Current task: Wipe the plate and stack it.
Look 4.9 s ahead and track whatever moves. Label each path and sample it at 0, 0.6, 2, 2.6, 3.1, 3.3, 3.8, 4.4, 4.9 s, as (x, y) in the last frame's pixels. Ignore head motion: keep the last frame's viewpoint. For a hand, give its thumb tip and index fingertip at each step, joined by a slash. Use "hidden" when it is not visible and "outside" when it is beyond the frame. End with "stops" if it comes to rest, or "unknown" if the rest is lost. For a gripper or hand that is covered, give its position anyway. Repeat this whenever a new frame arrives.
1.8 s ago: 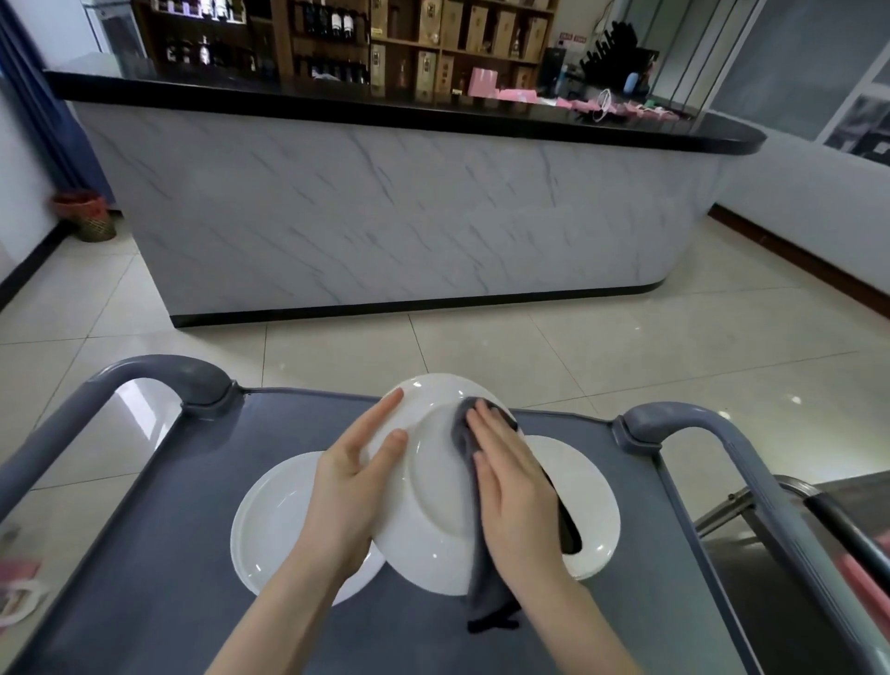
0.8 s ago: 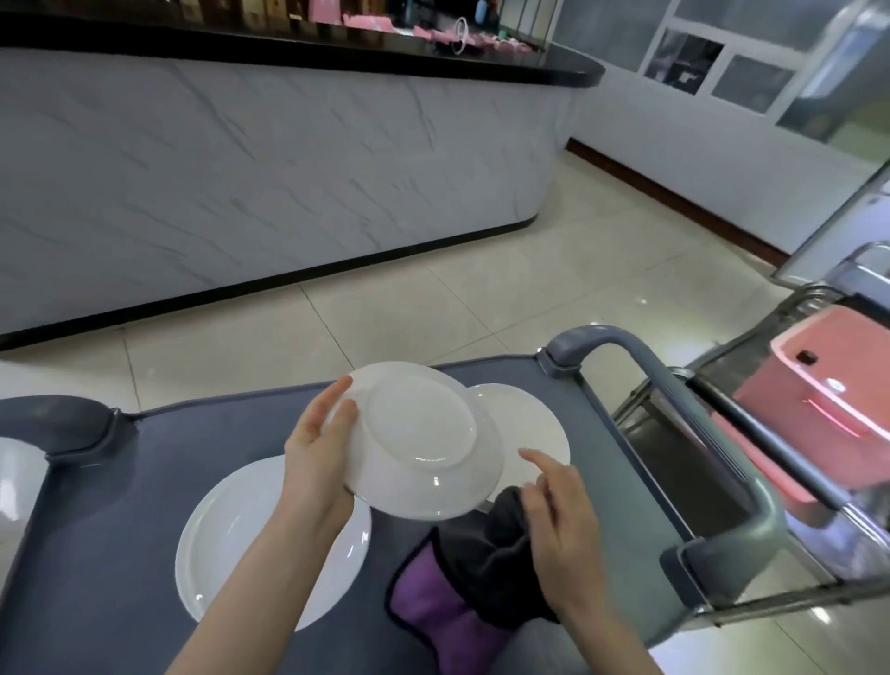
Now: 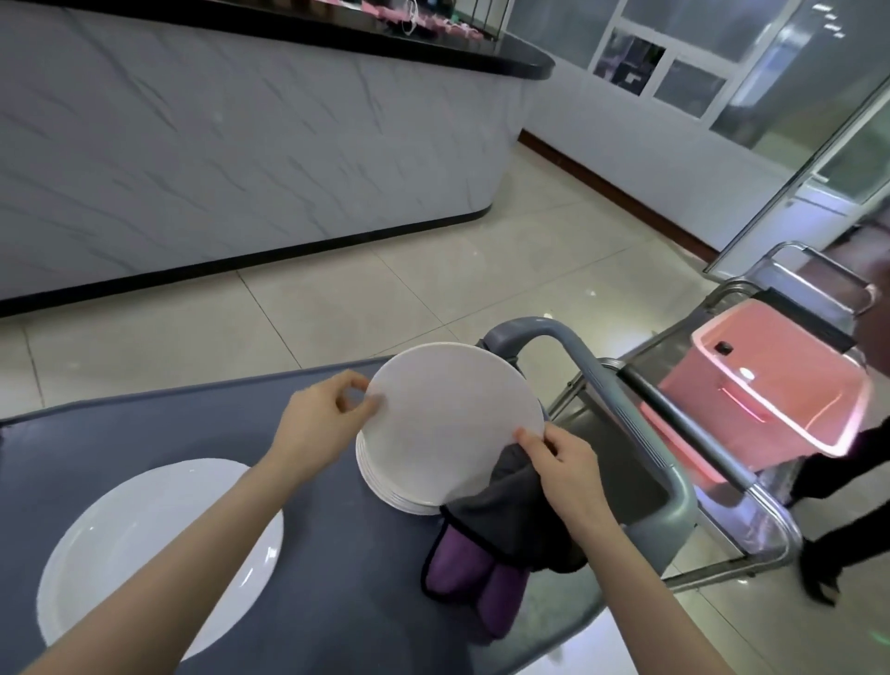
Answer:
white round plate: (153, 554) (153, 554) (153, 554) (194, 551) (193, 541) (211, 502) (307, 432) (284, 440) (298, 462)
gray and purple cloth: (501, 540) (506, 522) (472, 541) (330, 609) (318, 618) (315, 599) (329, 449) (372, 438) (363, 486)
left hand: (379, 395)/(375, 397) (386, 426)/(382, 410) (270, 493)/(271, 483) (100, 590)/(59, 555) (90, 553)/(63, 533) (103, 500)/(87, 469) (187, 410)/(186, 368) (171, 429)/(178, 390) (179, 444)/(193, 405)
right hand: (519, 429)/(548, 464) (511, 424)/(505, 422) (418, 466)/(407, 455) (262, 535)/(271, 511) (260, 533)/(250, 519) (276, 499)/(274, 483) (337, 472)/(316, 426) (334, 402)/(320, 378) (313, 405)/(301, 368)

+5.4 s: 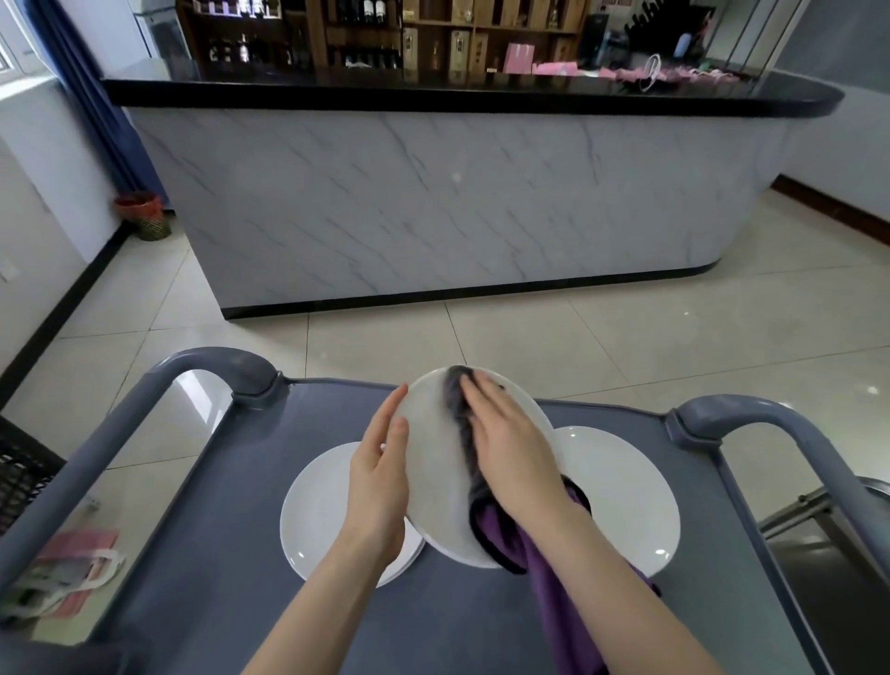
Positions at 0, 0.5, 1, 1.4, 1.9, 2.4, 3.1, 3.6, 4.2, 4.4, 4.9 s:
white round plate: (470, 466) (477, 459) (463, 461) (417, 461) (447, 496) (427, 460) (439, 482) (421, 442) (452, 406) (436, 474) (437, 435)
gray and purple cloth: (517, 518) (453, 519) (430, 531) (504, 572) (487, 548) (464, 531) (484, 509) (479, 473) (497, 470) (525, 481) (467, 520)
left hand: (401, 414)/(410, 383) (400, 413)/(409, 388) (376, 415)/(390, 388) (342, 423)/(349, 392) (398, 457)/(403, 412) (359, 424)/(356, 380) (388, 418)/(399, 385) (384, 377)/(400, 343) (388, 385)/(372, 347) (435, 395)/(452, 368) (370, 402)/(380, 377)
right hand: (477, 417)/(465, 377) (439, 427)/(431, 390) (407, 470)/(388, 426) (490, 468)/(476, 431) (480, 411)/(478, 374) (484, 454)/(497, 427) (479, 418)/(488, 412) (465, 391)/(475, 381) (511, 415)/(515, 406) (486, 423)/(489, 412) (493, 451)/(496, 448)

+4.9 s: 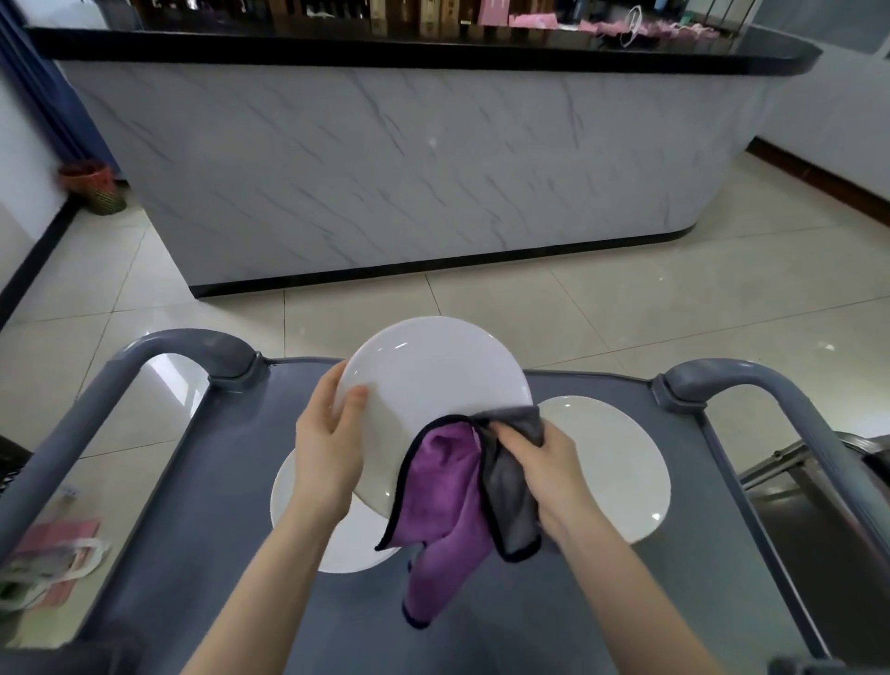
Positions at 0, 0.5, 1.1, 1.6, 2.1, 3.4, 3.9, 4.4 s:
white round plate: (432, 416) (437, 447) (447, 463) (458, 455) (458, 434) (463, 463) (466, 452) (486, 424)
gray and purple cloth: (464, 498) (500, 472) (512, 464) (536, 481) (504, 504) (528, 476) (541, 471) (527, 500)
left hand: (359, 384)/(368, 357) (372, 384)/(386, 361) (396, 390)/(410, 369) (419, 385)/(416, 345) (369, 397)/(388, 393) (421, 373)/(445, 366) (437, 369)/(459, 366) (387, 386)/(382, 366)
right hand: (489, 428)/(491, 424) (490, 388)/(498, 380) (479, 381)/(491, 369) (509, 420)/(513, 409) (524, 425)/(529, 416) (511, 399)/(519, 389) (506, 393)/(514, 387) (545, 427)/(553, 422)

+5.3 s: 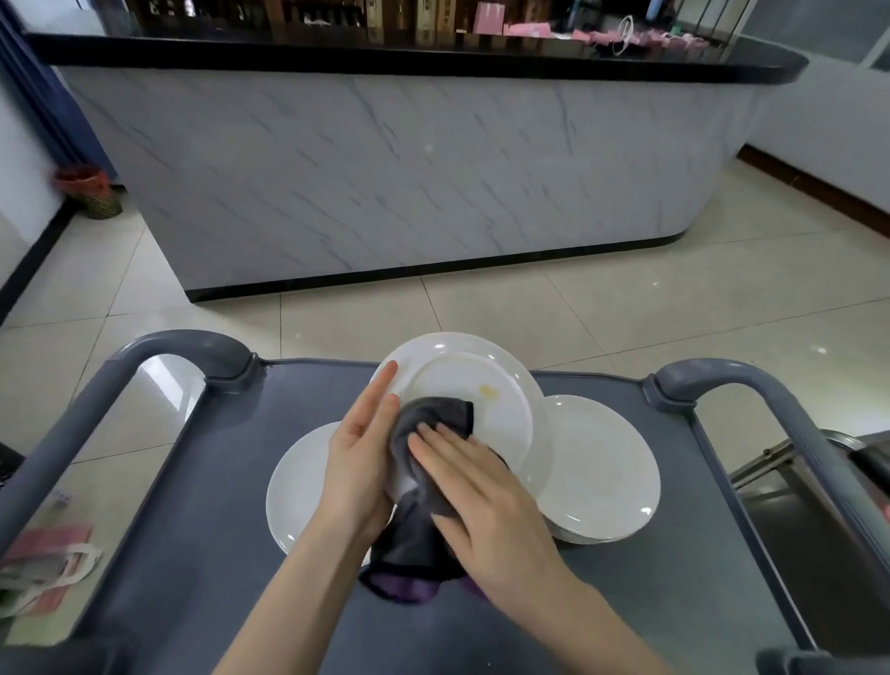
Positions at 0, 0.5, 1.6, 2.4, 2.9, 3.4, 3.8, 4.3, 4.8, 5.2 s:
white round plate: (462, 425) (448, 419) (418, 401) (405, 439) (420, 418) (421, 363) (416, 378) (423, 415) (417, 437) (412, 422)
gray and purple cloth: (423, 501) (413, 486) (445, 463) (438, 456) (488, 436) (412, 471) (476, 460) (499, 467) (476, 446) (454, 474)
left hand: (398, 397)/(403, 365) (387, 388)/(389, 354) (391, 402)/(371, 341) (382, 415)/(374, 349) (385, 396)/(378, 341) (383, 362)/(360, 321) (371, 369)/(346, 332) (387, 401)/(370, 337) (392, 417)/(371, 344) (333, 372)/(349, 348)
right hand: (434, 497)/(415, 437) (412, 459)/(406, 403) (475, 405)/(475, 356) (421, 362)/(403, 320) (483, 371)/(465, 328) (429, 477)/(402, 430) (476, 458)/(463, 411) (515, 403)/(501, 364) (467, 377)/(443, 335) (372, 457)/(346, 416)

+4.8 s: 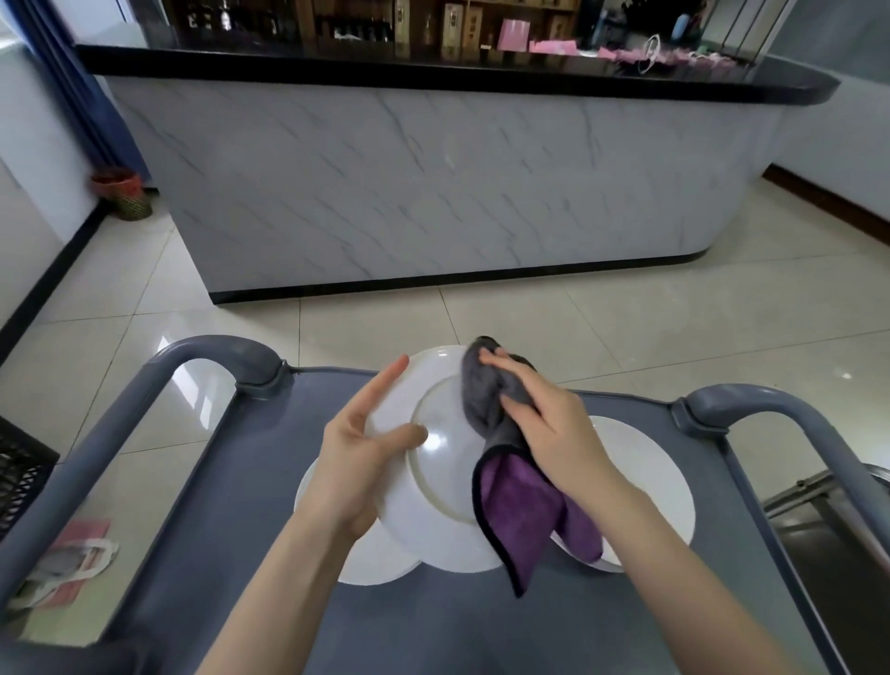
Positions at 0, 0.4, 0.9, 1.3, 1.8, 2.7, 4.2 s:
white round plate: (458, 458) (425, 436) (394, 449) (424, 466) (539, 496) (693, 492) (585, 461)
gray and purple cloth: (515, 469) (495, 498) (432, 493) (515, 621) (588, 617) (678, 641) (500, 615)
left hand: (433, 436)/(413, 362) (374, 388)/(390, 364) (382, 392)/(398, 370) (399, 399)/(410, 383) (484, 400)/(500, 407) (547, 450)/(554, 446) (345, 482)/(340, 459)
right hand: (506, 398)/(483, 355) (412, 476)/(387, 433) (426, 477)/(402, 435) (548, 565)/(539, 503) (620, 524)/(615, 509) (699, 540)/(706, 489) (451, 503)/(461, 477)

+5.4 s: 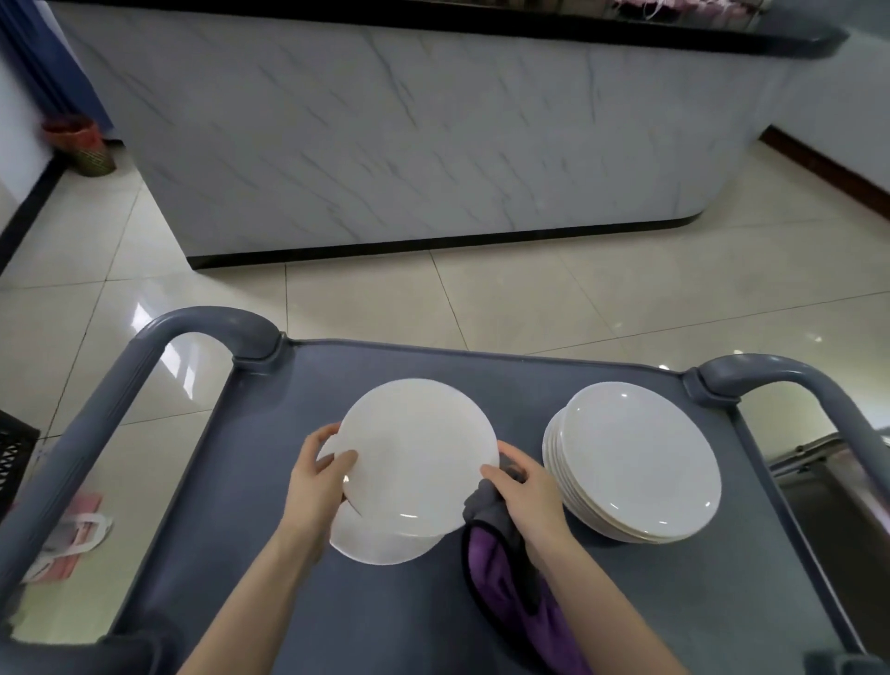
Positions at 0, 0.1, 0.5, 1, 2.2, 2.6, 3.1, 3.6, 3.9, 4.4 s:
white round plate: (416, 457) (428, 437) (504, 417) (559, 409) (545, 421) (537, 414) (503, 407) (527, 435) (534, 461) (512, 418)
gray and purple cloth: (515, 573) (524, 568) (635, 516) (567, 460) (554, 474) (512, 480) (520, 518) (582, 486) (586, 463) (526, 501)
left hand: (353, 458)/(348, 427) (369, 431)/(361, 398) (423, 381)/(429, 342) (465, 372)/(480, 329) (455, 377)/(469, 342) (445, 368)/(460, 337) (418, 362)/(426, 329) (438, 369)/(451, 332) (490, 378)/(507, 332) (447, 381)/(445, 335)
right hand: (484, 474)/(478, 448) (502, 457)/(501, 430) (659, 372)/(654, 375) (539, 499)/(514, 443) (500, 396)/(483, 354) (497, 472)/(468, 421) (489, 477)/(483, 408) (544, 371)/(548, 314) (534, 365)/(515, 312) (576, 412)/(591, 379)

